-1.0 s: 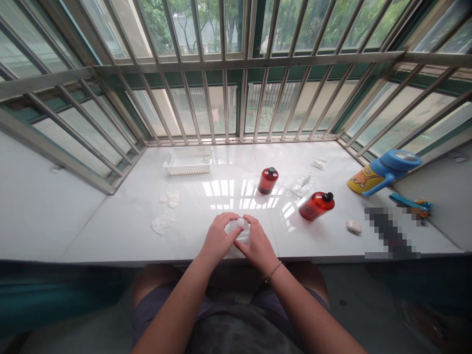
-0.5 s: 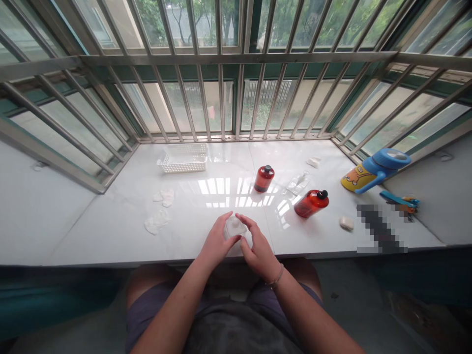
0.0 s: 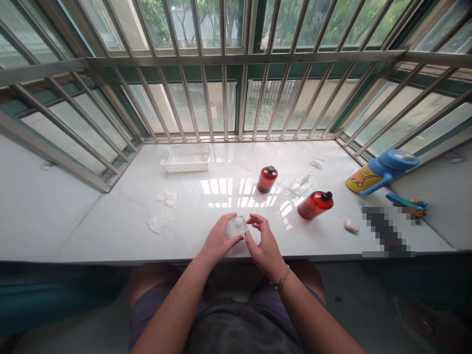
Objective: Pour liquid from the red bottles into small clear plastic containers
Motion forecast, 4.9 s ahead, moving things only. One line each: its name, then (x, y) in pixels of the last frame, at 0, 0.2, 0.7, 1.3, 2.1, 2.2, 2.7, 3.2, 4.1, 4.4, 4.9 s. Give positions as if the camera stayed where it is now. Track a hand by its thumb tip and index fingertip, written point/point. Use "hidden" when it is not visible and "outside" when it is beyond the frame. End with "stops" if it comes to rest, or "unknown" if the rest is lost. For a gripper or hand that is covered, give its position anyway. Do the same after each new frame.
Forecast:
clear square plastic container: (237, 228) (236, 229) (236, 230) (236, 229) (234, 230) (234, 229) (239, 230) (254, 225) (275, 209) stops
small red pump bottle: (267, 179) (267, 179) (267, 179) (267, 179) (267, 179) (267, 179) (267, 179) (267, 179) (265, 180) (247, 184) (199, 230)
left hand: (241, 236)/(237, 215) (240, 236)/(237, 215) (241, 236)/(237, 215) (242, 237)/(237, 215) (241, 235)/(237, 215) (241, 236)/(237, 215) (243, 230)/(235, 217) (233, 235)/(229, 224) (207, 235)/(202, 251) (206, 233)/(199, 221) (213, 234)/(188, 218)
right hand: (248, 233)/(250, 216) (245, 237)/(247, 216) (248, 240)/(252, 217) (248, 239)/(252, 220) (238, 228)/(242, 212) (238, 227)/(244, 218) (241, 225)/(248, 226) (256, 218)/(265, 219) (265, 179)/(271, 165) (244, 187)/(245, 174) (203, 237)/(191, 213)

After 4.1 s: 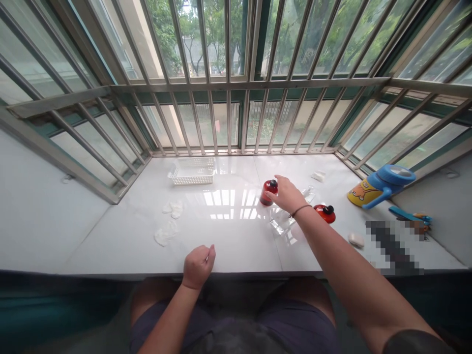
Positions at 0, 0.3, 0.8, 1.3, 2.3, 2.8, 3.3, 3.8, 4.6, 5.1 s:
clear square plastic container: (281, 224) (281, 224) (281, 224) (281, 224) (281, 224) (278, 209) (277, 195) stops
clear square plastic container: (305, 195) (305, 195) (305, 195) (276, 212) (233, 237) (233, 237) (233, 237) (233, 237) (237, 238) (238, 240)
small red pump bottle: (268, 193) (251, 197) (206, 242) (206, 243) (205, 240) (204, 240) (204, 236) (202, 227) stops
large red pump bottle: (323, 214) (323, 214) (323, 214) (323, 214) (323, 214) (323, 214) (318, 219) (314, 206) (312, 203) (312, 203)
left hand: (212, 247)/(208, 264) (212, 246)/(205, 233) (218, 246)/(194, 230) (217, 246)/(197, 231) (217, 245)/(194, 230) (217, 245)/(194, 230) (216, 242)/(190, 225) (207, 238)/(188, 226) (240, 243)/(236, 226) (243, 248)/(239, 233)
right hand: (268, 192)/(274, 178) (248, 199)/(249, 187) (209, 249)/(198, 226) unknown

